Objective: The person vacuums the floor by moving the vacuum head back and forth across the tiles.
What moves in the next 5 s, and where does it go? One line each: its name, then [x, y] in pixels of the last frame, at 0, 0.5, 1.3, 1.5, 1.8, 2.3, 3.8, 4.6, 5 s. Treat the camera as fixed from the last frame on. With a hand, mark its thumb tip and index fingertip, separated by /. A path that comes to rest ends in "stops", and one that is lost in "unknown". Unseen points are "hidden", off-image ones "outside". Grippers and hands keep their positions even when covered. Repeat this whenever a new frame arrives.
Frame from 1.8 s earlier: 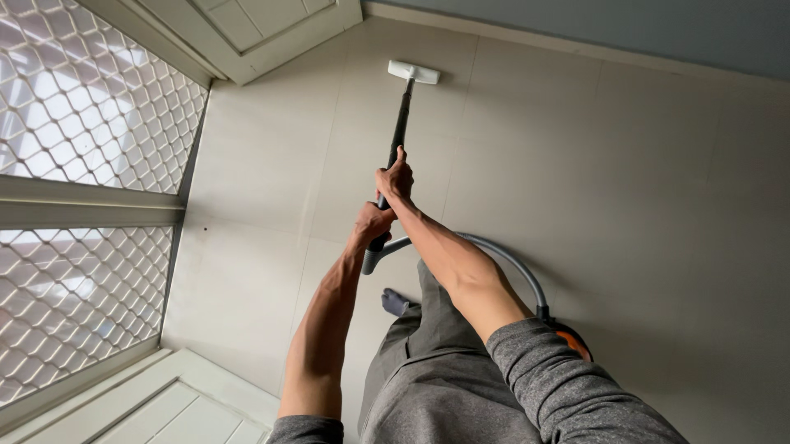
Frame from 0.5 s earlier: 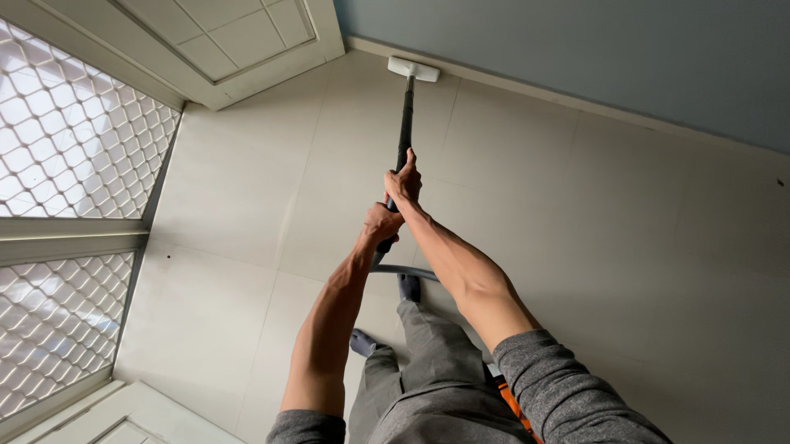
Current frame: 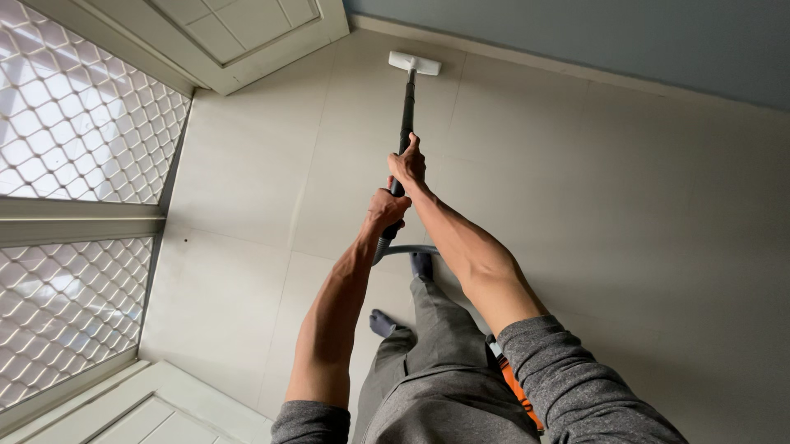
black vacuum wand with white floor head: [405, 136] [383, 191] [418, 136] [429, 113] [433, 104] [428, 150] [464, 129] [455, 153] [445, 208]
left hand: [409, 198]/[400, 207] [378, 268]/[370, 272] [416, 210]/[408, 219] [428, 186]/[420, 196] [434, 176]/[425, 187] [425, 224]/[417, 231] [472, 194]/[454, 211] [461, 222]/[445, 235] [448, 280]/[432, 291]
right hand: [396, 159]/[414, 135] [369, 226]/[389, 200] [406, 173]/[425, 147] [419, 149]/[435, 124] [422, 142]/[439, 117] [415, 184]/[434, 158] [453, 162]/[470, 138] [442, 184]/[460, 160] [430, 242]/[448, 216]

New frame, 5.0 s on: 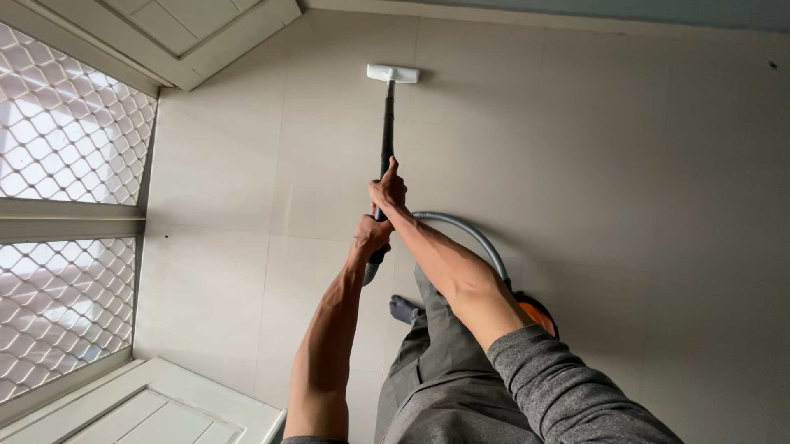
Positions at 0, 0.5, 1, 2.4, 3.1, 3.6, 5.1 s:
black vacuum wand with white floor head: [388, 146] [399, 140] [419, 75] [435, 144] [451, 101] [460, 59] [474, 124]
left hand: [399, 216]/[385, 232] [410, 208]/[395, 225] [433, 139]/[419, 159] [449, 211]/[435, 228] [467, 169]/[455, 188] [479, 125]/[468, 142] [488, 193]/[478, 208]
right hand: [379, 184]/[396, 157] [388, 178]/[406, 150] [412, 110]/[427, 84] [425, 177]/[442, 151] [444, 141]/[458, 115] [454, 97]/[468, 71] [464, 161]/[480, 133]

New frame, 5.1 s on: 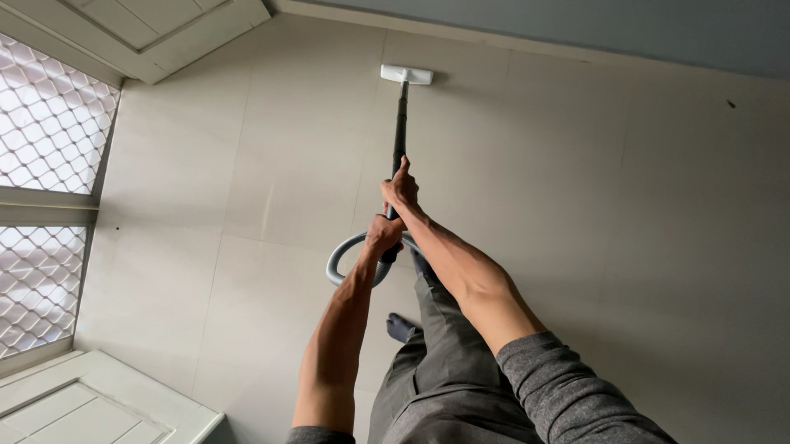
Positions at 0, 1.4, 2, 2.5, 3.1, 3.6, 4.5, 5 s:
black vacuum wand with white floor head: [399, 147] [414, 139] [413, 170] [434, 110] [442, 87] [446, 137] [466, 120] [477, 85]
left hand: [408, 216]/[399, 231] [419, 209]/[409, 221] [417, 237]/[406, 252] [444, 176]/[432, 193] [452, 155]/[440, 173] [452, 206]/[440, 223] [476, 188]/[463, 207] [489, 153]/[476, 171]
right hand: [389, 182]/[408, 156] [402, 170]/[421, 147] [400, 203]/[420, 175] [425, 146]/[442, 119] [432, 124]/[449, 98] [433, 174]/[450, 148] [456, 159]/[473, 131] [468, 123]/[485, 97]

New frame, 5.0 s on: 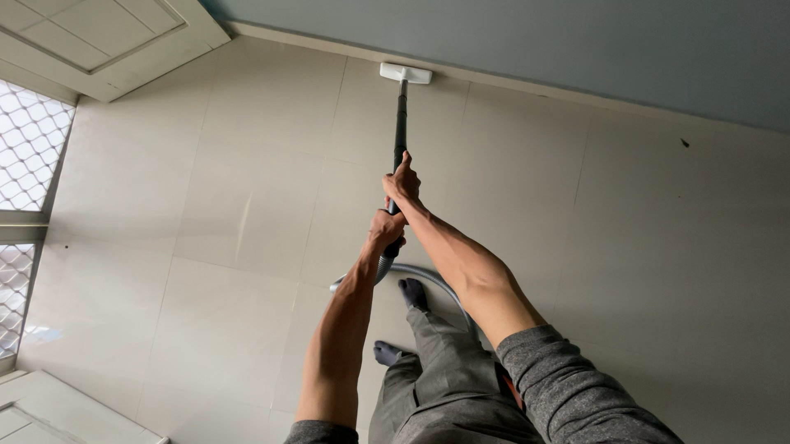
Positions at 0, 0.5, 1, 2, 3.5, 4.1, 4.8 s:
black vacuum wand with white floor head: [400, 143] [403, 184] [408, 223] [430, 147] [449, 187] [462, 157] [465, 231]
left hand: [410, 211]/[400, 226] [403, 253]/[396, 266] [407, 300]/[401, 309] [428, 224]/[423, 231] [447, 260]/[439, 273] [462, 230]/[455, 241] [459, 306]/[453, 313]
right hand: [391, 179]/[411, 153] [388, 217]/[410, 190] [394, 256]/[415, 230] [416, 184]/[436, 159] [435, 224]/[455, 198] [446, 189]/[468, 165] [450, 265]/[470, 239]

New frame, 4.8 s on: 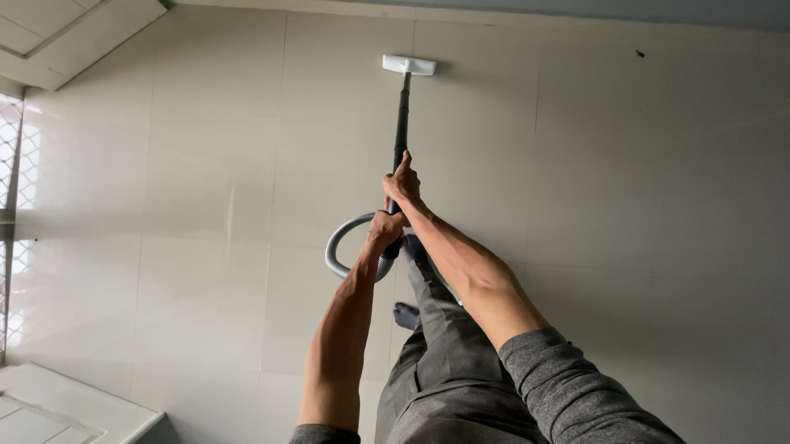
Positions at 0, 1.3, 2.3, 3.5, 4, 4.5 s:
black vacuum wand with white floor head: [401, 141] [429, 76] [450, 132] [470, 84] [467, 72] [467, 118]
left hand: [405, 218]/[401, 228] [440, 152]/[436, 164] [463, 204]/[455, 220] [481, 159]/[472, 177] [475, 151]/[468, 165] [470, 198]/[463, 209]
right hand: [391, 178]/[410, 151] [422, 115]/[439, 90] [441, 170]/[456, 146] [463, 126]/[477, 101] [457, 113]/[473, 89] [451, 158]/[469, 132]

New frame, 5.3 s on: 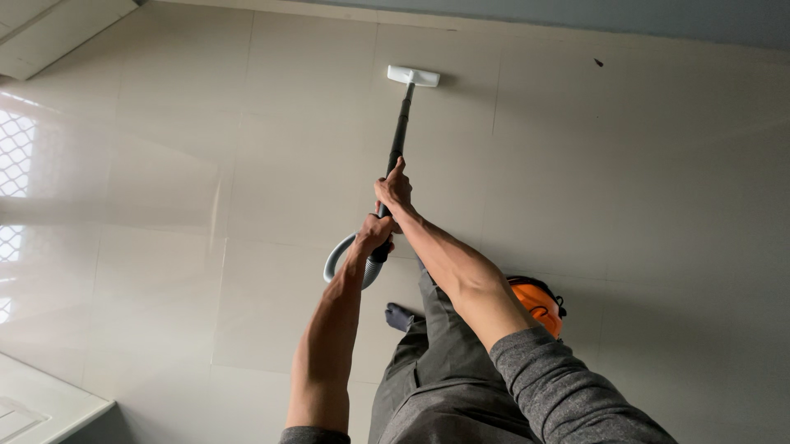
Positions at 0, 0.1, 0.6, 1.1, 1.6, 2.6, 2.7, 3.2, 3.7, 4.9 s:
black vacuum wand with white floor head: [397, 147] [401, 134] [421, 74] [420, 83] [420, 153] [454, 102] [458, 91] [468, 83] [465, 140] [488, 93]
left hand: [394, 225]/[389, 231] [398, 213]/[394, 221] [424, 154]/[418, 162] [423, 163]/[419, 172] [422, 233]/[417, 240] [464, 180]/[458, 189] [470, 167]/[464, 178] [482, 157]/[475, 168] [474, 214]/[467, 220] [499, 168]/[491, 177]
right hand: [384, 182]/[404, 158] [388, 171]/[408, 147] [409, 113]/[427, 92] [411, 123]/[427, 99] [409, 192]/[427, 165] [448, 142]/[462, 116] [454, 131]/[467, 105] [463, 119]/[475, 96] [457, 174]/[471, 148] [480, 129]/[494, 105]

